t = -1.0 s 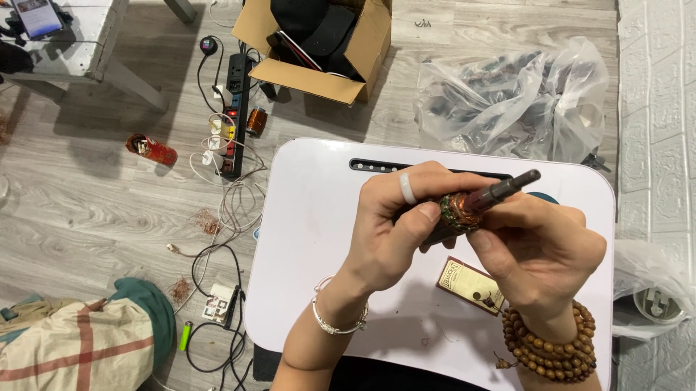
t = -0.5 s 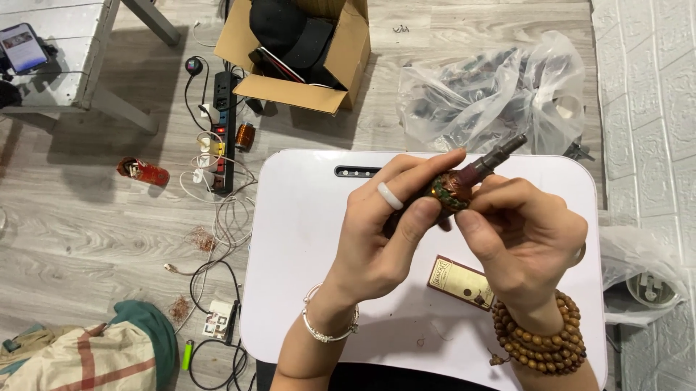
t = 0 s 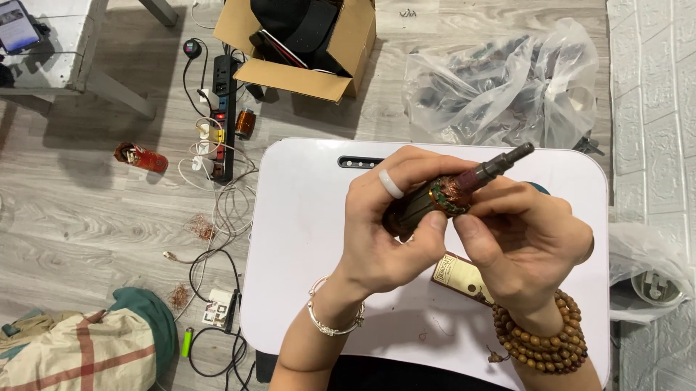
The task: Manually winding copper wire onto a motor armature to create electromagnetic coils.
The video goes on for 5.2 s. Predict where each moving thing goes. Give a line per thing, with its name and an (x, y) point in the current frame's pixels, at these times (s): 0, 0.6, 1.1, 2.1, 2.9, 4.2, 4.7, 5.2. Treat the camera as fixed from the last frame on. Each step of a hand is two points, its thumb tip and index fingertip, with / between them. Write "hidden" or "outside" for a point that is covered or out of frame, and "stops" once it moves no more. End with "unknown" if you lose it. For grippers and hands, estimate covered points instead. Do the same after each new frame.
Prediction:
motor armature with copper windings: (450, 193) (458, 193) (470, 178) (450, 187) (455, 190) (451, 182) stops
left hand: (438, 217)/(465, 168) (449, 217)/(468, 174) (452, 191)/(475, 142) (447, 208)/(465, 166) (445, 202)/(468, 172) (444, 204)/(464, 160) (444, 199)/(467, 163) (447, 198)/(470, 166)
right hand: (466, 217)/(472, 214) (470, 217)/(478, 216) (476, 202)/(483, 203) (465, 209)/(472, 207) (470, 212)/(476, 211) (464, 205)/(471, 203) (463, 208)/(470, 205) (469, 207)/(474, 207)

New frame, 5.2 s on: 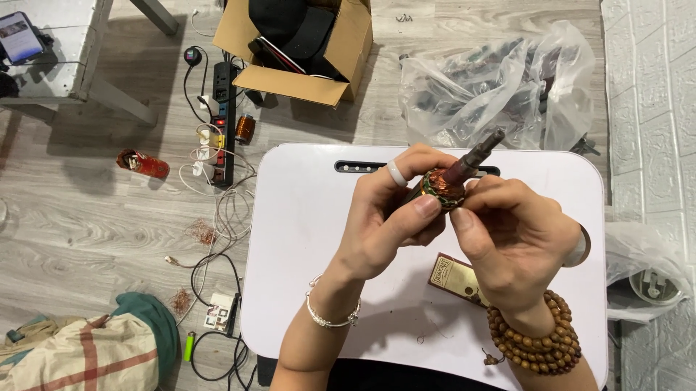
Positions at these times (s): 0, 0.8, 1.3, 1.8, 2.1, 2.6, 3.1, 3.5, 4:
left hand: (435, 200)/(459, 169) (432, 205)/(453, 164) (431, 205)/(451, 164) (430, 205)/(448, 168) (429, 209)/(447, 169) (432, 209)/(444, 170) (422, 196)/(449, 165) stops

